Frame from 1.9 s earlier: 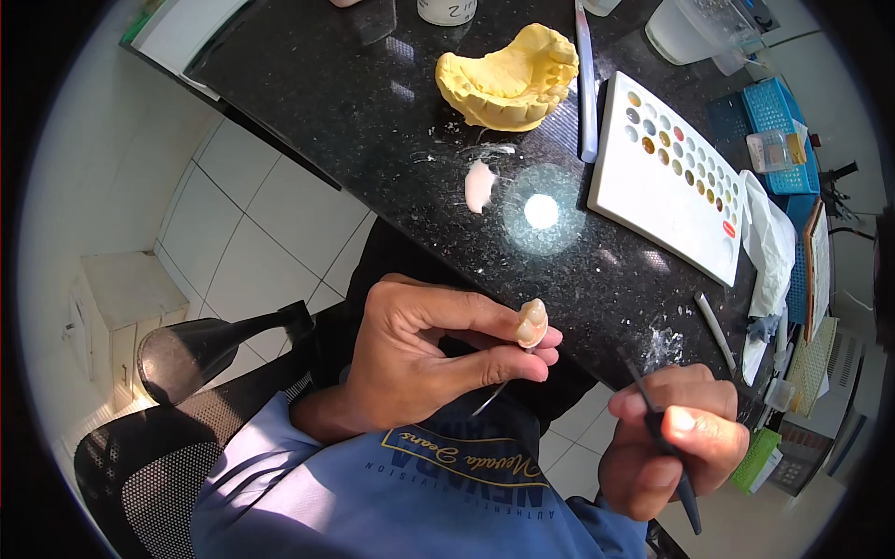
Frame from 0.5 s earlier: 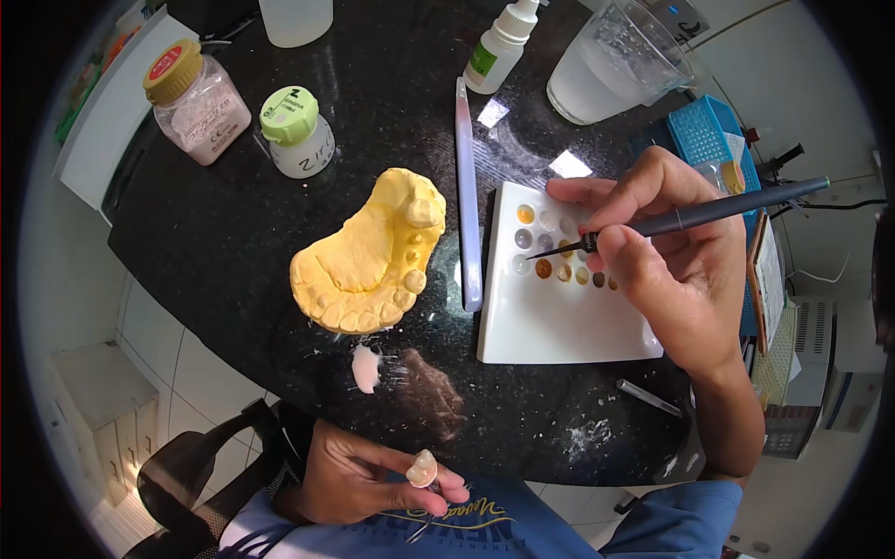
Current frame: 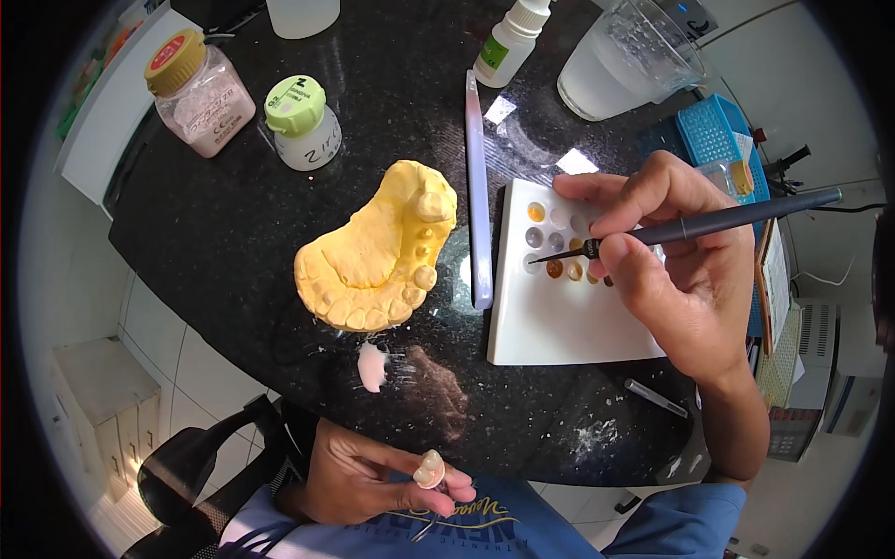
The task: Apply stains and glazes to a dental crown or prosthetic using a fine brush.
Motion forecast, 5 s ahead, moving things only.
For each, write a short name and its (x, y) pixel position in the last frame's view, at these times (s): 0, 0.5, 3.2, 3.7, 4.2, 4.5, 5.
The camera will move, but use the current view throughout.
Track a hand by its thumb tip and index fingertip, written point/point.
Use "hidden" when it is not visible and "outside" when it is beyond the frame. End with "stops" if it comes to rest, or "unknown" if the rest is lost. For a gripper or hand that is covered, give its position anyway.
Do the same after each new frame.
dental crown clamped on metal forceps: (429, 472) (426, 472) hidden (469, 444) (464, 445) (464, 441) (441, 452)
fine brush with dark handle: (685, 226) (718, 223) (547, 536) (547, 537) (545, 536) (574, 536) (738, 230)
right hand: (613, 246)/(611, 241) (670, 212)/(660, 214) (514, 527)/(543, 527) (516, 528)/(545, 528) (516, 529)/(542, 529) (537, 550)/(575, 534) (690, 221)/(675, 213)

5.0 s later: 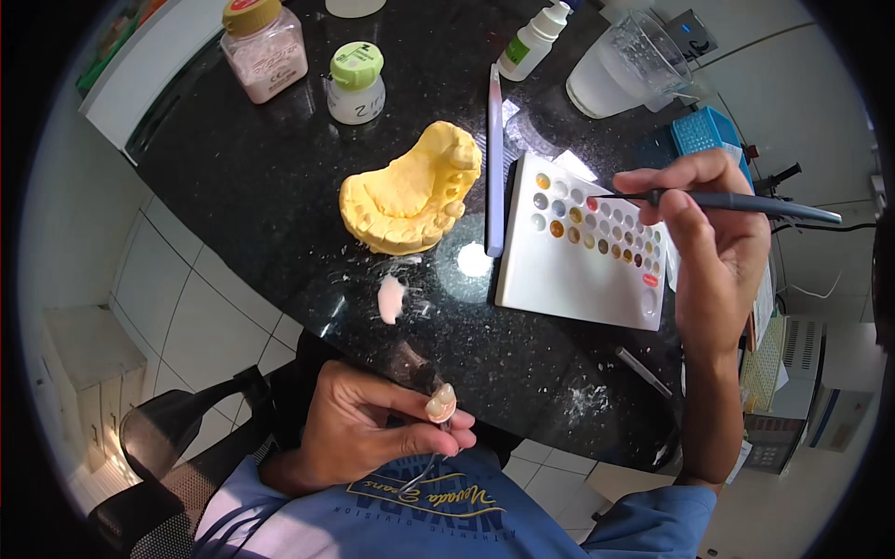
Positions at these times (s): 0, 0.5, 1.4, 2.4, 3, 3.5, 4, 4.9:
dental crown clamped on metal forceps: (442, 405) (448, 400) (460, 389) (466, 389) stops
fine brush with dark handle: (716, 201) (677, 197) (557, 477) (549, 474) stops
right hand: (675, 190)/(663, 188) (609, 207)/(605, 212) (523, 477)/(555, 472) (509, 474)/(544, 465) (512, 475)/(543, 468) (515, 476)/(541, 470) (513, 473)/(539, 467) (515, 474)/(547, 467)

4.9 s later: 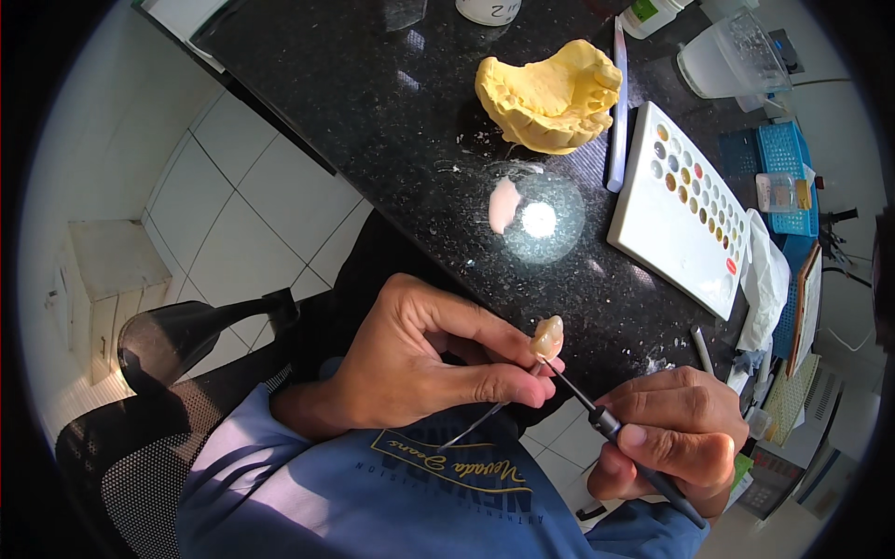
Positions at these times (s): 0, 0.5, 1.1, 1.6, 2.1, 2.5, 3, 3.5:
dental crown clamped on metal forceps: (547, 340) (539, 336) (497, 356) (479, 368) (483, 363) (518, 343) (542, 326) (545, 326)
fine brush with dark handle: (626, 442) (674, 444) (813, 207) (783, 184) (787, 181) (830, 251) (624, 441) (624, 440)
left hand: (533, 400)/(537, 363) (529, 393)/(538, 360) (501, 397)/(510, 363) (493, 385)/(495, 371) (494, 391)/(495, 370) (516, 393)/(524, 358) (531, 386)/(540, 349) (532, 391)/(542, 349)
right hand: (583, 441)/(630, 434) (623, 439)/(674, 429) (773, 189)/(768, 181) (737, 178)/(730, 175) (745, 174)/(732, 171) (804, 215)/(798, 189) (594, 426)/(628, 437) (594, 425)/(630, 437)

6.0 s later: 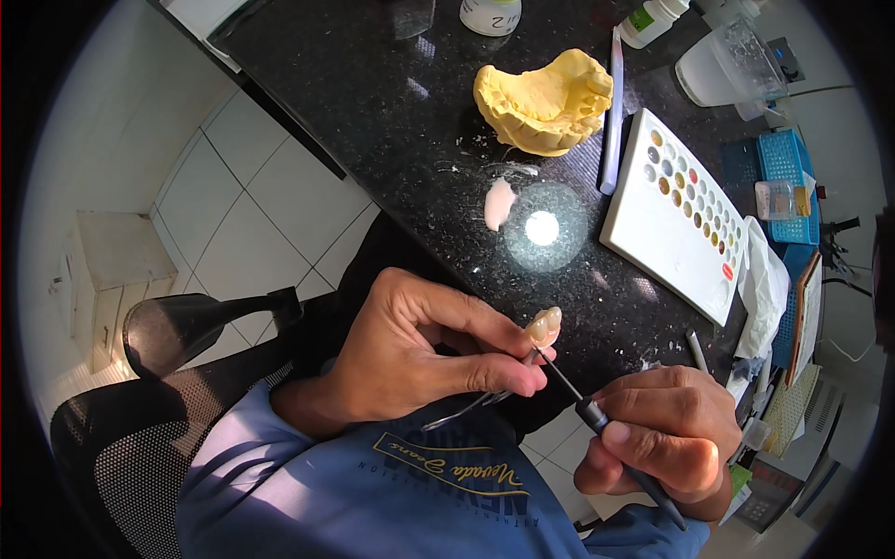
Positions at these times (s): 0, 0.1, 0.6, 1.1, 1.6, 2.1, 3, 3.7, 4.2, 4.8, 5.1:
dental crown clamped on metal forceps: hidden hidden hidden (539, 322) (527, 346) (545, 340) (581, 366) stops
fine brush with dark handle: (613, 439) (612, 438) (616, 436) (653, 448) (788, 449) (776, 415) (645, 491) (636, 488) stops
right hand: (575, 428)/(609, 430) (577, 426)/(610, 428) (588, 426)/(616, 429) (611, 446)/(637, 431) (787, 416)/(789, 408) (769, 385)/(778, 372) (605, 448)/(652, 447) (604, 453)/(655, 439) (600, 459)/(649, 444) (601, 458)/(654, 439) (601, 454)/(652, 437)

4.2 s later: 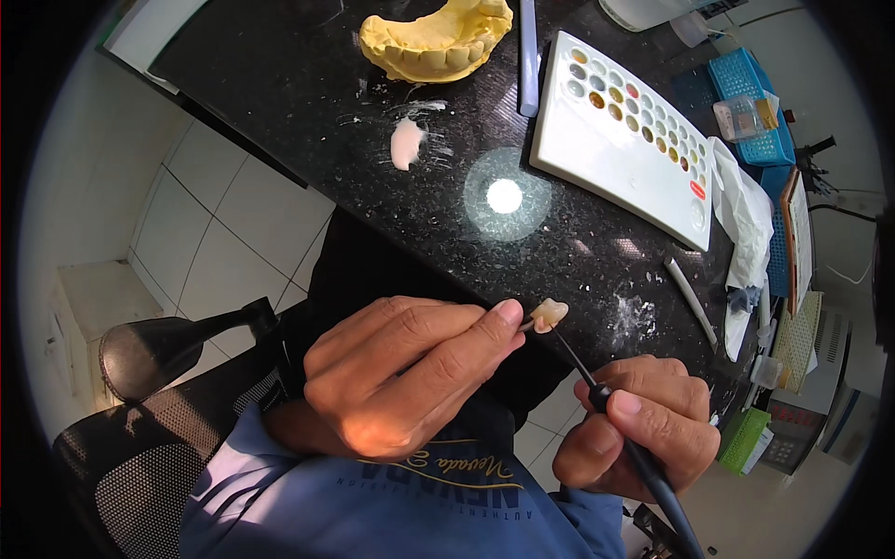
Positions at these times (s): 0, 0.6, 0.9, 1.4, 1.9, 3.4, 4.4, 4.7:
dental crown clamped on metal forceps: (548, 315) (548, 315) (547, 316) (547, 315) (539, 302) hidden (468, 293) (473, 273)
fine brush with dark handle: (635, 450) (632, 450) (629, 449) (628, 449) (687, 441) (725, 75) (810, 318) (605, 449)
right hand: (586, 418)/(639, 390) (588, 416)/(644, 382) (588, 413)/(641, 380) (559, 401)/(610, 397) (633, 416)/(687, 387) (684, 87)/(678, 89) (822, 335)/(800, 283) (569, 465)/(635, 435)

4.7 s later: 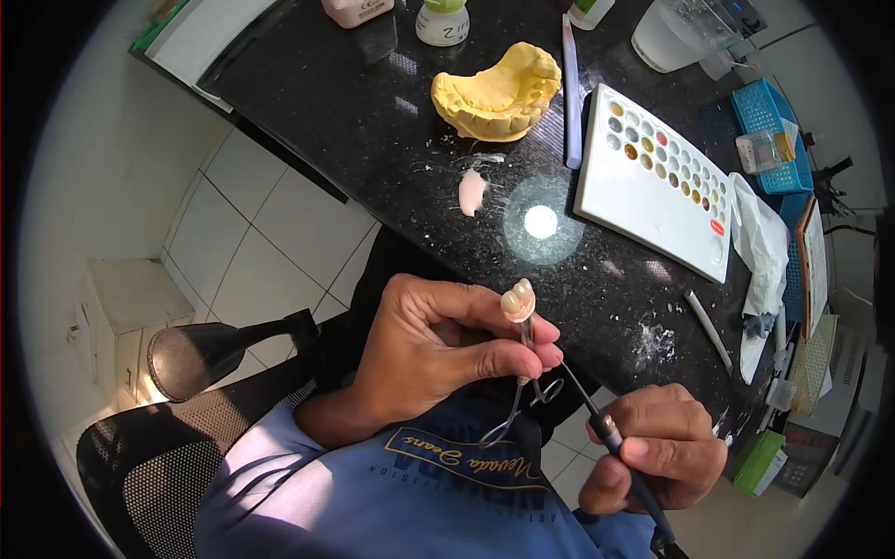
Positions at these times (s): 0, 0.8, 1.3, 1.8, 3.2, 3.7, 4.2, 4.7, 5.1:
dental crown clamped on metal forceps: (519, 303) (521, 305) (522, 306) (522, 307) hidden hidden (466, 356) (518, 315) (522, 314)
fine brush with dark handle: (622, 456) (591, 433) (587, 432) (584, 431) (757, 138) (755, 135) (797, 177) (607, 444) (588, 440)
right hand: (592, 469)/(648, 444) (556, 428)/(603, 417) (549, 434)/(602, 416) (544, 432)/(593, 419) (721, 135)/(717, 147) (719, 132)/(714, 144) (790, 169)/(774, 177) (546, 446)/(603, 423) (557, 439)/(595, 416)

